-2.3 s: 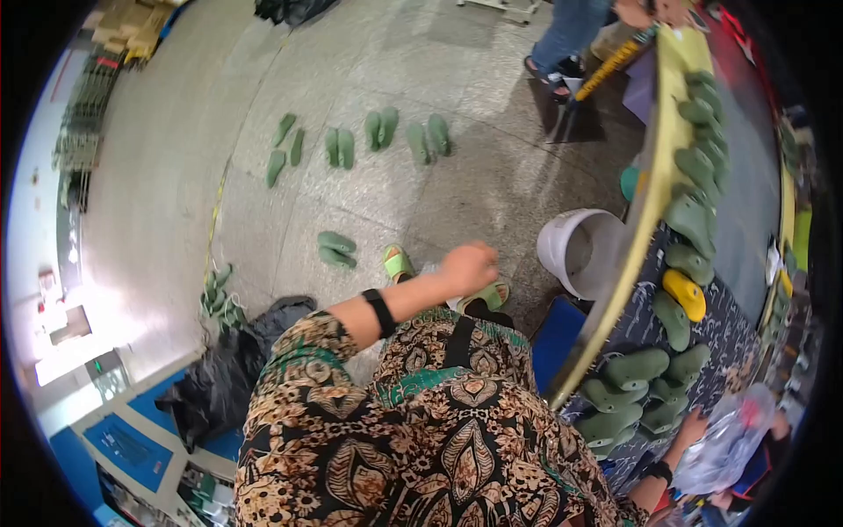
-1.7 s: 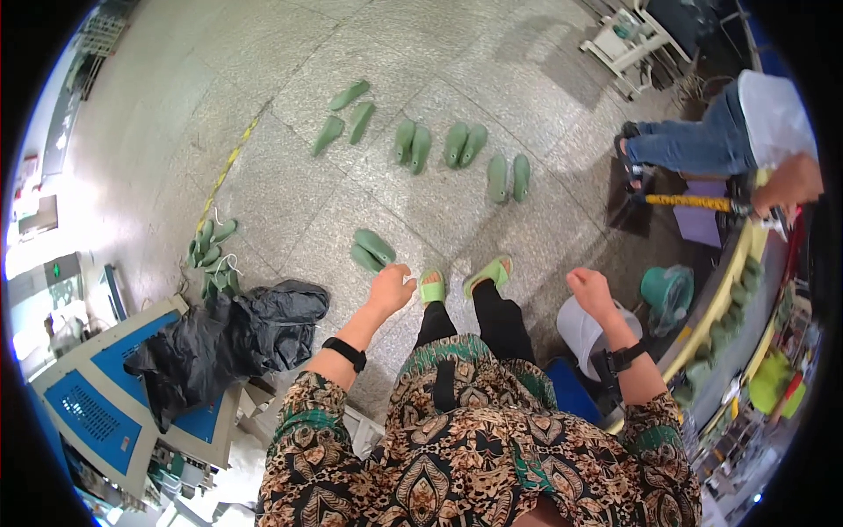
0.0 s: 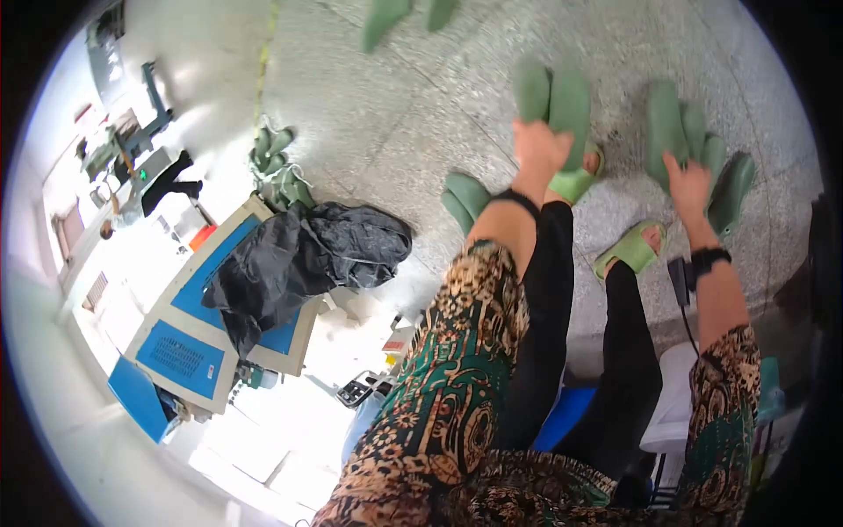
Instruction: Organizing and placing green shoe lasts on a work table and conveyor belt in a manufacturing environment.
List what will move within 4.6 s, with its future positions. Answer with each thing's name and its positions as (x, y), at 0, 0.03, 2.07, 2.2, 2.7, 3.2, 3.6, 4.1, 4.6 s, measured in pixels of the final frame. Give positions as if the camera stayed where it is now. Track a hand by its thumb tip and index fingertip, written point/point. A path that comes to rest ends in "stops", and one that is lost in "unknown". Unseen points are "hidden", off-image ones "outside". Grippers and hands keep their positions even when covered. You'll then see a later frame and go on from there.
pair of green shoe lasts: (552, 108) (533, 117) (616, 525) outside outside outside outside (538, 508) (536, 503)
pair of green shoe lasts: (676, 132) (666, 141) outside outside outside (555, 523) stops
blue cloth: hidden hidden (535, 494) (535, 494) (535, 494) (535, 494) (535, 494) (515, 489) (537, 503)
left hand: (568, 138)/(542, 135) (558, 149)/(532, 146) outside/(626, 516) outside outside outside outside (535, 507)/(549, 500) (521, 495)/(532, 493)
right hand: (664, 157)/(683, 160) (665, 167)/(685, 169) outside/(543, 524) outside outside (560, 511)/(556, 504) (563, 500)/(560, 502) (513, 483)/(510, 480) (536, 501)/(533, 500)

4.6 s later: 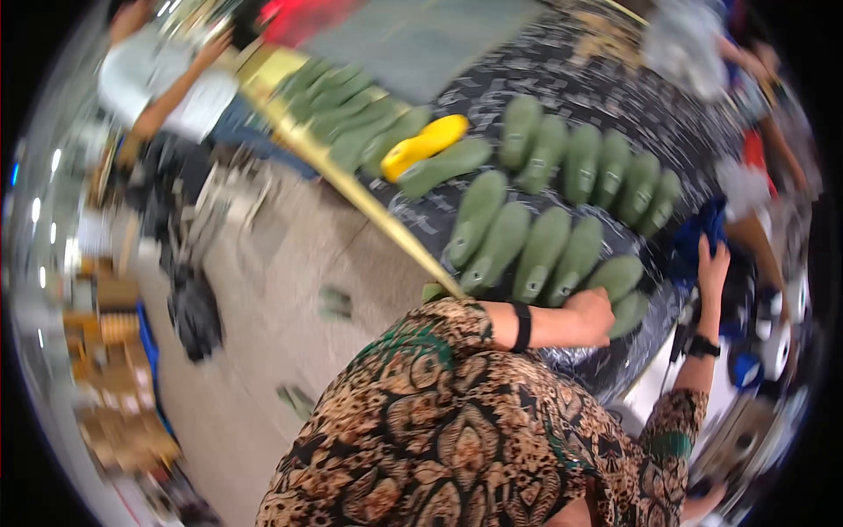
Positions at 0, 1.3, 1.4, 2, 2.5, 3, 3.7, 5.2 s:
pair of green shoe lasts: hidden (297, 430) (297, 430) (297, 430) (297, 430) (297, 430) (297, 430) (332, 425)
left hand: (601, 342)/(593, 323) (353, 444)/(359, 449) (367, 443)/(376, 447) (364, 442)/(374, 440) (338, 465)/(344, 462) (360, 436)/(361, 432) (329, 410)/(336, 409) (325, 421)/(328, 425)
right hand: (701, 240)/(715, 239) (268, 358)/(272, 351) (260, 359)/(265, 352) (245, 381)/(249, 375) (230, 416)/(234, 410) (230, 435)/(232, 431) (287, 413)/(292, 422) (316, 427)/(322, 420)

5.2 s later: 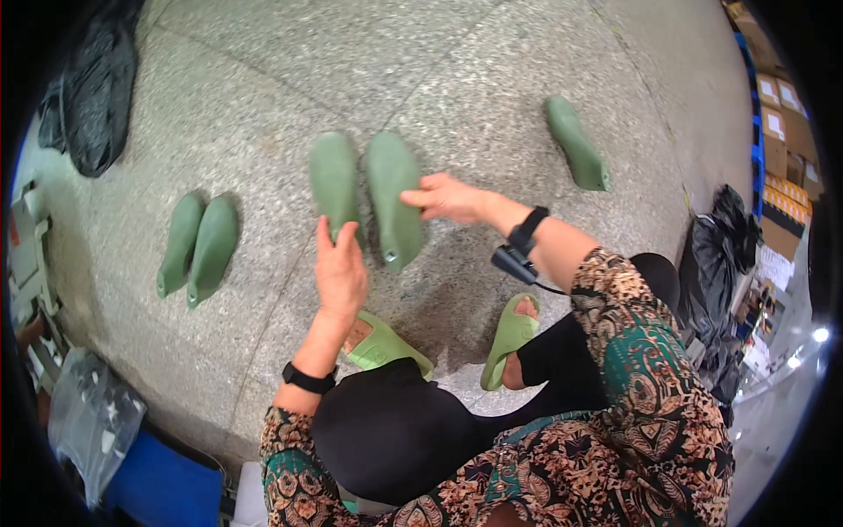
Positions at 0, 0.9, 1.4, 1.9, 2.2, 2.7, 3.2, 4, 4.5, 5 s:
pair of green shoe lasts: (366, 191) (353, 193) (356, 192) (335, 231) (286, 340) (277, 352) (272, 348) (275, 350) (274, 349) (401, 394)
green shoe last: (577, 142) (547, 132) (375, 1) outside outside outside stops
pair of green shoe lasts: (199, 246) (199, 246) (199, 246) (199, 246) (199, 246) (198, 223) (303, 216) (297, 207) (316, 218) (479, 227)
left hand: (362, 242)/(354, 226) (369, 256)/(346, 247) (373, 259)/(347, 245) (350, 291)/(328, 288) (319, 368)/(305, 375) (307, 366)/(295, 376) (304, 367)/(291, 376) (305, 363)/(293, 372) (304, 368)/(291, 377) (418, 424)/(412, 423)
right hand: (403, 195)/(397, 201) (567, 166)/(575, 153) outside (313, 180)/(298, 165) (212, 266)/(172, 264) (189, 273)/(188, 265) (369, 237)/(355, 238) (340, 270)/(339, 236) (361, 257)/(365, 226) (506, 246)/(514, 213)

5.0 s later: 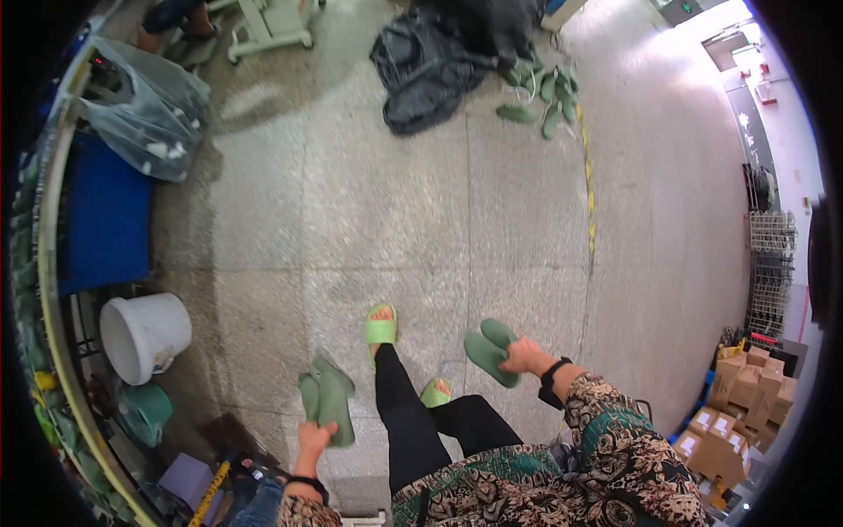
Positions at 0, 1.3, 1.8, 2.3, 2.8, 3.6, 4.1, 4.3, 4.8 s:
pair of green shoe lasts: (327, 399) (386, 468) (251, 463) hidden hidden (37, 355) stops
pair of green shoe lasts: (493, 350) (441, 148) (139, 190) hidden hidden (26, 305) hidden hidden hidden
left hand: (334, 426)/(320, 424) (392, 461)/(401, 468) (269, 466)/(290, 469) unknown
right hand: (503, 367)/(514, 358) (460, 155)/(469, 133) (123, 185)/(146, 171) unknown

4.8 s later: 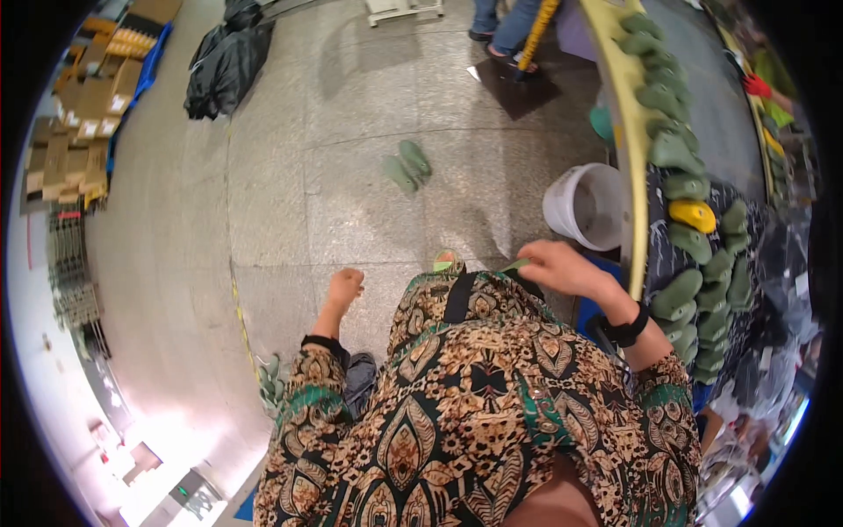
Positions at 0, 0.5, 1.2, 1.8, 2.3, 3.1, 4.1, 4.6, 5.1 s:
green shoe last: (399, 173) (399, 173) (369, 180) (372, 177) (433, 142) (656, 211) (742, 202) (734, 201) (744, 207)
green shoe last: (415, 159) (415, 159) (402, 178) (425, 204) (506, 187) (640, 257) (712, 248) (727, 244) (728, 250)
left hand: (363, 275)/(363, 277) (385, 292)/(388, 296) (389, 208)/(385, 215) (368, 206)/(370, 211) (410, 156)/(410, 160) (620, 196)/(614, 201) (734, 197)/(719, 190) (725, 216)/(710, 195) (719, 197)/(709, 193)
right hand: (529, 270)/(528, 258) (483, 218)/(486, 215) (400, 177)/(409, 171) (433, 213)/(439, 215) (505, 200)/(512, 204) (651, 284)/(648, 280) (716, 257)/(718, 267) (733, 258)/(737, 265) unknown

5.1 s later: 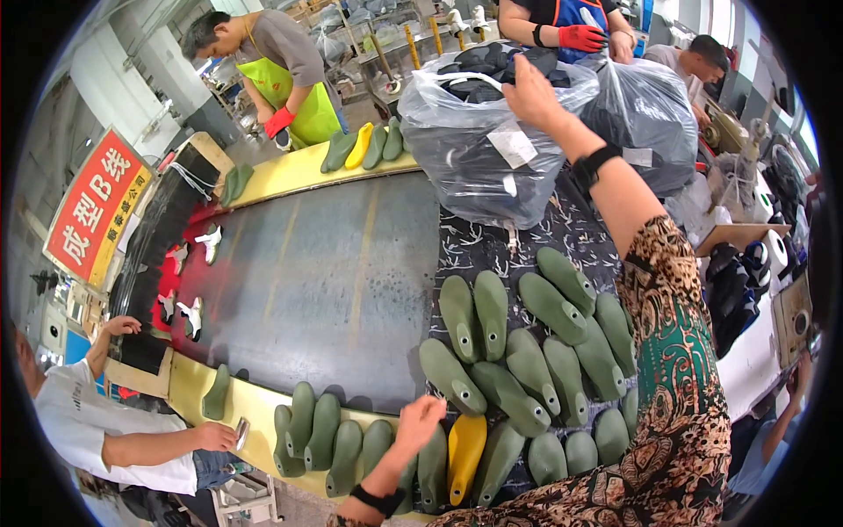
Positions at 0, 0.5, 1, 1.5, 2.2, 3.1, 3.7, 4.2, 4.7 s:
black and blue shoe upper: hidden hidden (477, 99) (494, 87) (447, 380) (455, 455) (425, 433) (437, 462) (458, 473)
left hand: (441, 402)/(439, 409) (430, 424)/(432, 425) (426, 446)/(428, 447) (423, 450)/(425, 448) (448, 420)/(453, 372) (432, 454)/(426, 409) (435, 454)/(403, 421) (409, 440)/(409, 432) (426, 440)/(430, 435)
right hand: (503, 83)/(516, 61) (498, 155)/(501, 157) (460, 117)/(482, 85) (492, 86)/(513, 73) (491, 456)/(496, 451) (451, 464)/(465, 480) (446, 452)/(444, 408) (457, 463)/(451, 420) (454, 452)/(464, 449)

